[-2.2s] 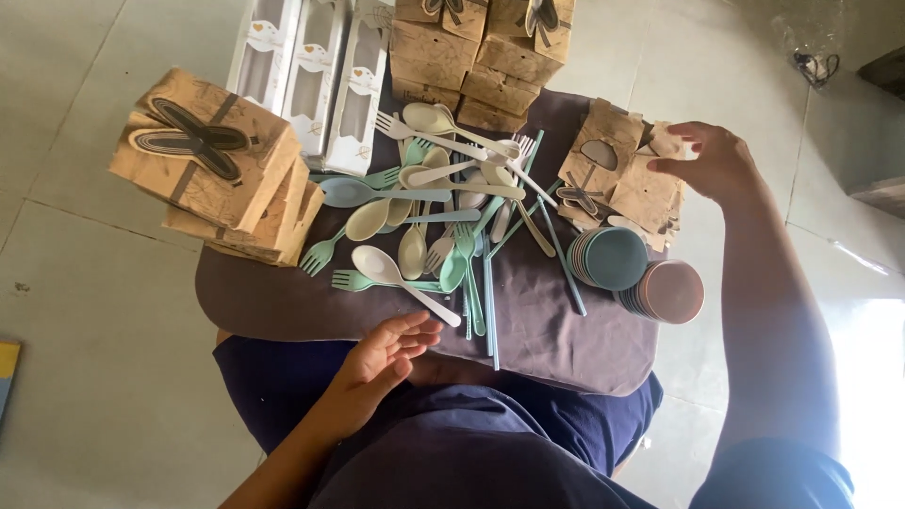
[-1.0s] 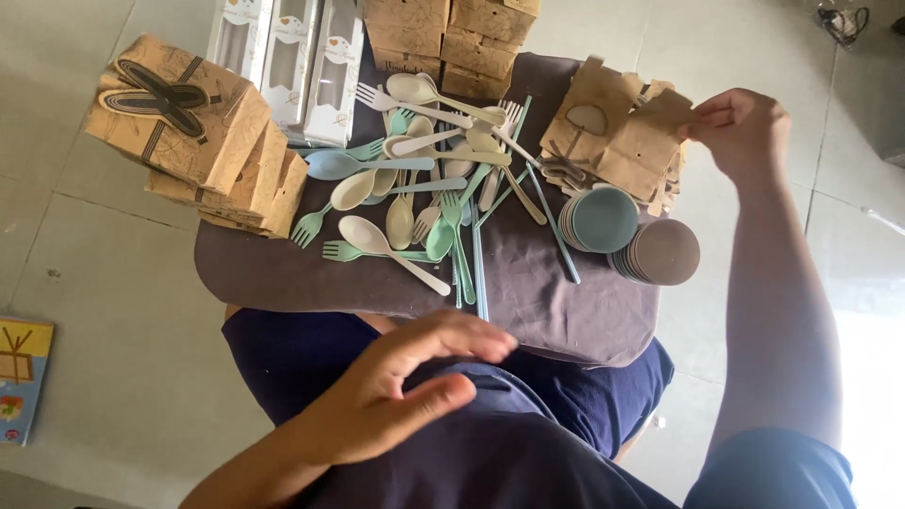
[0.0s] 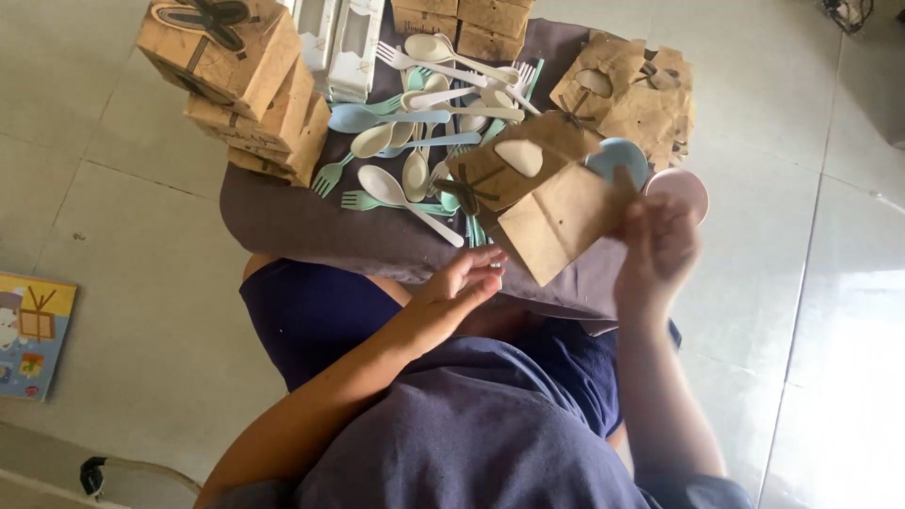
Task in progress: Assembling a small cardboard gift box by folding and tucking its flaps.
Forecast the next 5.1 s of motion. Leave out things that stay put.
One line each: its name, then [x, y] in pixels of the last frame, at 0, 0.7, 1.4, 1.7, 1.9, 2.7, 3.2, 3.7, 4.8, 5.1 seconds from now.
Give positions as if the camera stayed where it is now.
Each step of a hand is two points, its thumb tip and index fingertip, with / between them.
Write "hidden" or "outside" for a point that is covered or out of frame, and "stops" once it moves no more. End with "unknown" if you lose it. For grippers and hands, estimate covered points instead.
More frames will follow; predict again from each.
small brown cardboard gift box with window: [537, 191] [529, 211] [529, 211] [529, 211] [528, 215] [544, 274] [542, 204] [553, 227] [547, 243] [544, 252]
left hand: [493, 281]/[501, 253] [396, 235]/[392, 244] [413, 253]/[416, 268] [481, 274]/[485, 277] [507, 252]/[509, 234] [489, 300]/[549, 190] [525, 259]/[503, 136] [539, 298]/[507, 167] [541, 264]/[523, 177] [543, 271]/[528, 186]
right hand: [641, 202]/[644, 202] [660, 248]/[681, 230] [684, 262]/[705, 250] [559, 248]/[575, 217] [534, 241]/[558, 226] [594, 338]/[565, 305] [631, 247]/[676, 187] [575, 264]/[629, 153] [598, 235]/[596, 194] [598, 226]/[594, 203]

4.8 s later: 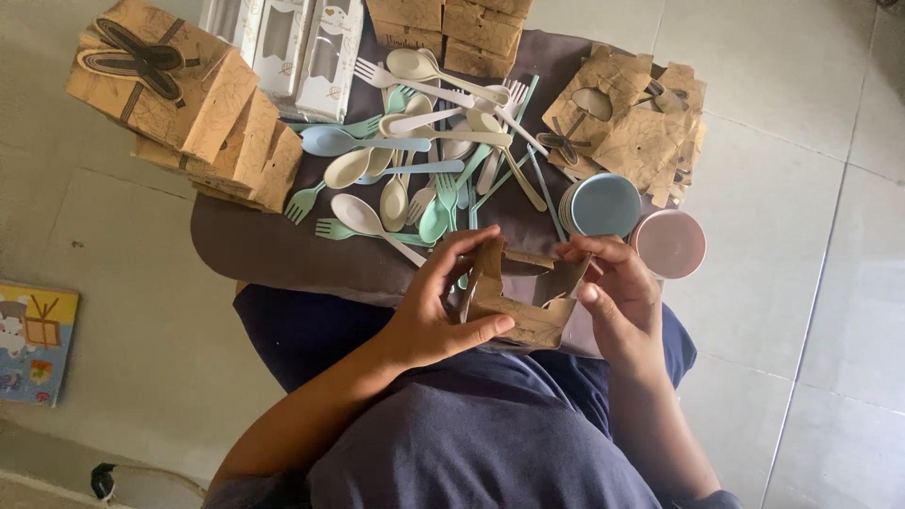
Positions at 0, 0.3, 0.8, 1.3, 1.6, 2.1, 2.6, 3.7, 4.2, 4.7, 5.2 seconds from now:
small brown cardboard gift box with window: [520, 297] [518, 305] [512, 300] [514, 337] [511, 344] [506, 344] [508, 347] [512, 350] [512, 359] stops
left hand: [509, 325]/[494, 229] [511, 333]/[500, 238] [496, 315]/[478, 228] [509, 345]/[511, 265] [507, 356]/[517, 277] [501, 331]/[508, 303] [512, 337]/[517, 328] [516, 350]/[520, 337] [517, 353]/[520, 346] [520, 351]/[526, 342] [521, 336]/[519, 330]
right hand: [576, 290]/[578, 242] [579, 277]/[577, 249] [575, 342]/[582, 238] [570, 272]/[562, 255] [562, 280]/[556, 259] [551, 299]/[552, 273] [548, 301]/[550, 276] [550, 325]/[550, 306] [535, 338]/[535, 320] [559, 315]/[562, 296] [549, 326]/[548, 295]

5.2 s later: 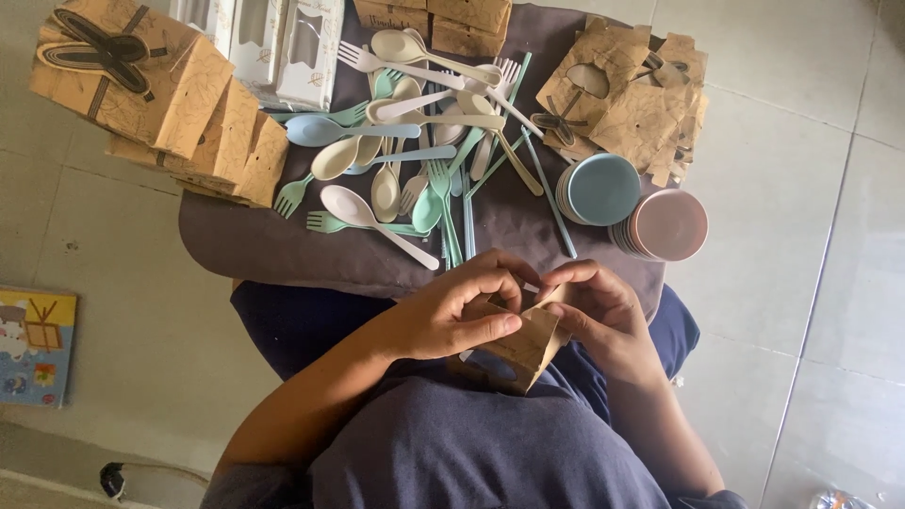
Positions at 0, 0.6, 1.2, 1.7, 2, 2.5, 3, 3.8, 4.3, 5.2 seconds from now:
small brown cardboard gift box with window: [512, 346] [512, 354] [510, 353] [509, 337] [513, 318] [526, 306] [523, 323] [507, 278] [506, 287] [506, 292]
left hand: [519, 325]/[517, 318] [531, 346]/[527, 337] [526, 346]/[524, 339] [521, 327]/[516, 321] [520, 311]/[512, 304] [517, 330]/[510, 240] [523, 376]/[541, 260] [525, 321]/[506, 231] [518, 310]/[529, 248] [527, 328]/[515, 252]
right hand: [549, 312]/[547, 281] [552, 329]/[559, 299] [541, 327]/[545, 303] [539, 310]/[558, 252] [556, 305]/[542, 285] [565, 293]/[567, 286] [585, 270]/[582, 263] [572, 300]/[587, 263] [531, 325]/[518, 311] [535, 322]/[528, 318]

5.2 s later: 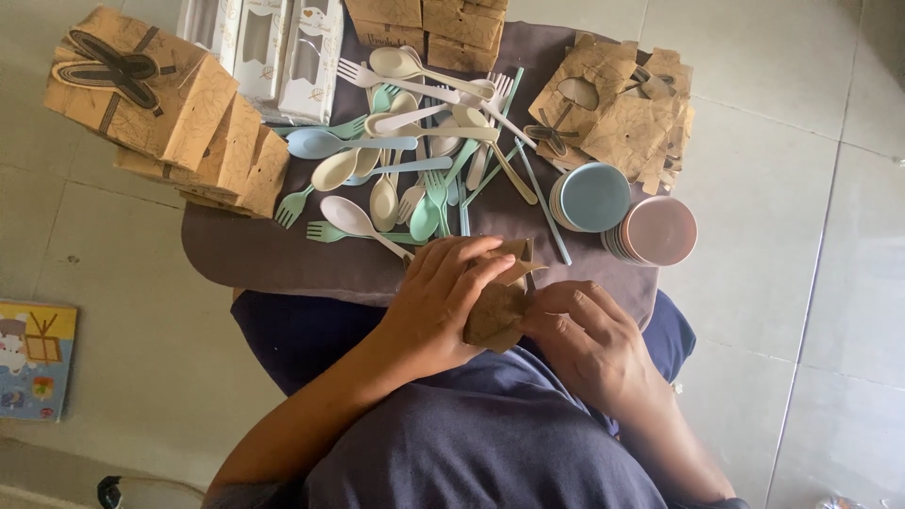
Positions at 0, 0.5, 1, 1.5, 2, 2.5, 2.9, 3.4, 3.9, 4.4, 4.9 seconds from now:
small brown cardboard gift box with window: [501, 297] [500, 303] [496, 306] [494, 304] [490, 286] [492, 276] [492, 276] [493, 273] [493, 260] [499, 246] [497, 253]
left hand: [522, 332]/[508, 258] [519, 337]/[512, 266] [505, 342]/[512, 265] [508, 349]/[504, 264] [508, 327]/[490, 250] [509, 317]/[484, 242] [497, 311]/[482, 247] [504, 308]/[477, 246] [528, 309]/[476, 239] [519, 297]/[469, 232] [515, 312]/[479, 242]
right hand: [529, 325]/[522, 321] [524, 330]/[522, 328] [537, 320]/[525, 320] [541, 311]/[530, 306] [511, 325]/[521, 284] [532, 306]/[539, 279] [539, 296]/[548, 278] [540, 297]/[552, 290] [506, 306]/[528, 269] [486, 333]/[543, 257] [503, 294]/[524, 247]

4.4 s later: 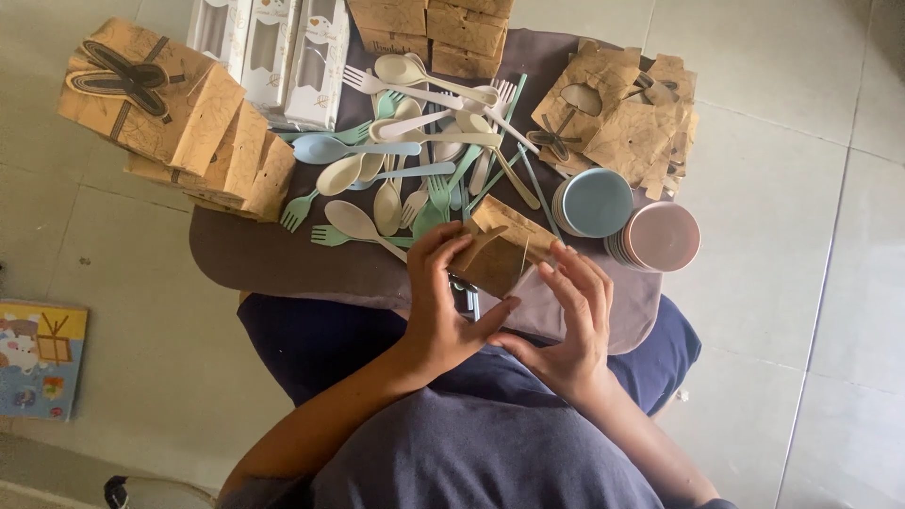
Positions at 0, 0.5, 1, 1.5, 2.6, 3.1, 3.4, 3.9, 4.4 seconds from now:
left hand: [520, 303]/[469, 237] [515, 317]/[480, 247] [475, 236]/[504, 222] [490, 248]/[496, 248] [503, 309]/[493, 258] [482, 261]/[490, 253] [482, 252]/[488, 252] [478, 261]/[485, 237] [472, 255]/[486, 248]
right hand: [486, 338]/[543, 262] [503, 299]/[524, 252] [504, 303]/[520, 258] [510, 293]/[525, 247] [516, 267]/[517, 253] [515, 256]/[510, 255] [513, 259]/[505, 265] stops

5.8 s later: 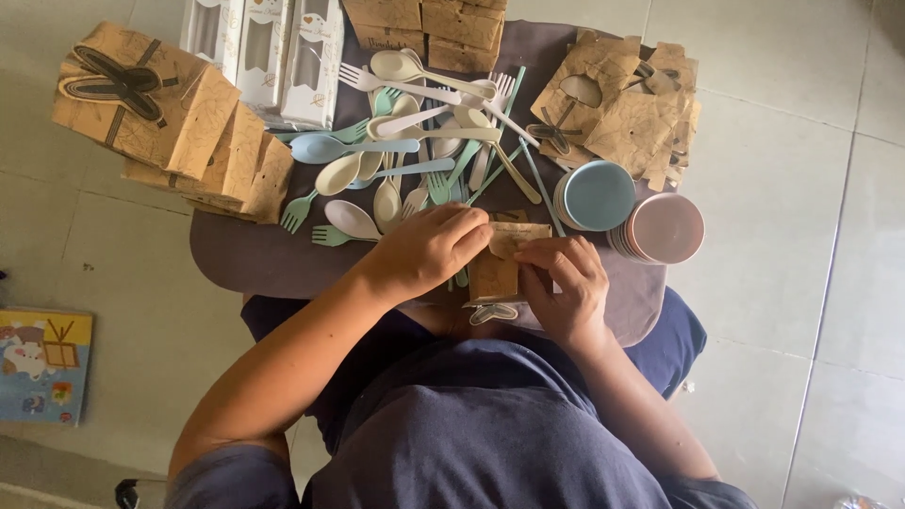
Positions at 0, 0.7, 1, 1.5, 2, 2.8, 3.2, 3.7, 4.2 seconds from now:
small brown cardboard gift box with window: [505, 263] [502, 267] [501, 266] [503, 261] [503, 261] [533, 241] [517, 246] [521, 281] [522, 279]
left hand: [478, 235]/[486, 230] [506, 317]/[499, 243] [502, 307]/[493, 254] [501, 305]/[496, 247] [505, 304]/[481, 224] [510, 308]/[471, 219] [492, 286]/[487, 250] [462, 274]/[490, 239] [517, 300]/[508, 208]
right hand: [524, 257]/[517, 259] [522, 257]/[518, 262] [518, 257]/[513, 259] [527, 275]/[541, 234] [507, 281]/[542, 222] [533, 296]/[596, 210] [539, 278]/[531, 261] [549, 287]/[544, 260] [565, 279]/[571, 265]

